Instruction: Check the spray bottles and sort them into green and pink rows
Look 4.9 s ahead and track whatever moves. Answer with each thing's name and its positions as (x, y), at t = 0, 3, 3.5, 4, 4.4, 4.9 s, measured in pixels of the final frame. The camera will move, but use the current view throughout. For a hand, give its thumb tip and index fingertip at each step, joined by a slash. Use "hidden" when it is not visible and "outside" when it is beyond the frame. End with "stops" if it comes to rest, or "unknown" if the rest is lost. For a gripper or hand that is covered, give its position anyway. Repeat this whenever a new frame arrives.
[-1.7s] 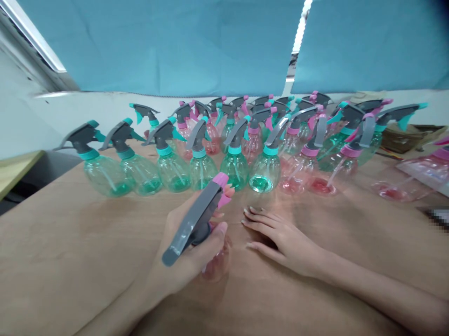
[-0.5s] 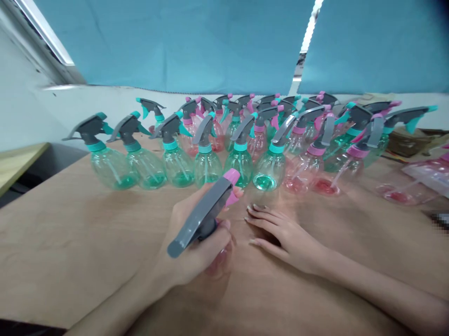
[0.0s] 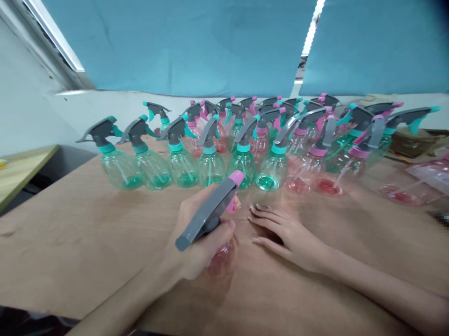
pink spray bottle: (220, 235) (274, 245) (392, 215) (407, 170) (390, 163) (389, 159)
right hand: (256, 242)/(247, 219) (254, 288)/(255, 243) (391, 233)/(390, 205) (395, 179)/(405, 165) (381, 171)/(393, 159) (403, 171)/(413, 160)

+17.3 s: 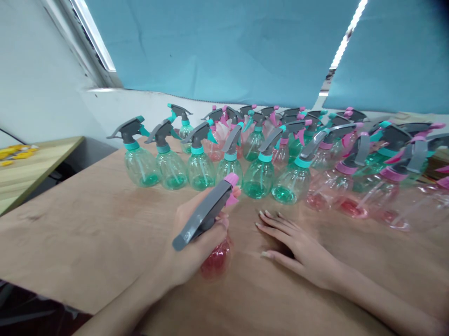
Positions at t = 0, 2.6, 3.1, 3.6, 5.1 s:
pink spray bottle: (214, 235) (259, 254) (417, 266) outside outside
right hand: (266, 254)/(255, 225) (253, 318)/(257, 248) outside/(437, 252) outside outside

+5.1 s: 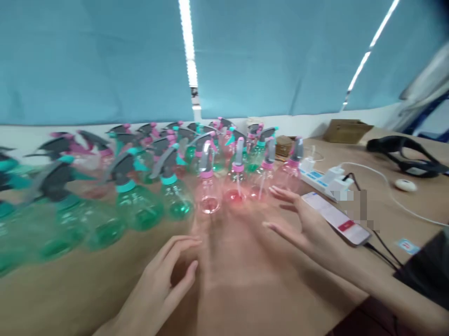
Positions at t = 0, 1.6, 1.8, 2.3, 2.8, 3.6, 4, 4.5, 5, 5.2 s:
left hand: (193, 260)/(202, 249) outside outside outside outside/(2, 319) outside outside outside/(2, 308) outside outside
right hand: (271, 222)/(274, 191) outside outside outside outside outside/(131, 281) outside/(134, 281) (136, 334)/(132, 283) (133, 335)/(137, 280) unknown

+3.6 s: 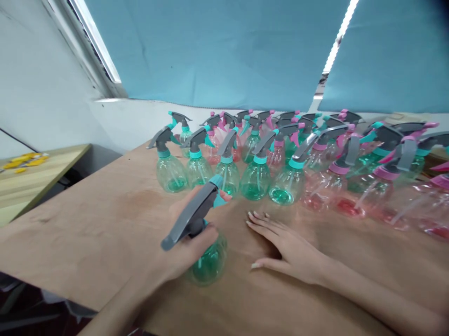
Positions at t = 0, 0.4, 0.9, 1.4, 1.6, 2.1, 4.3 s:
left hand: (213, 223)/(210, 225) (204, 229)/(216, 210) (216, 222)/(218, 198) (216, 222)/(215, 195) (215, 221)/(215, 196) (216, 221)/(220, 203) (212, 222)/(218, 207)
right hand: (254, 271)/(246, 222) (254, 268)/(246, 224) (254, 259)/(246, 224) (254, 258)/(247, 224) unknown

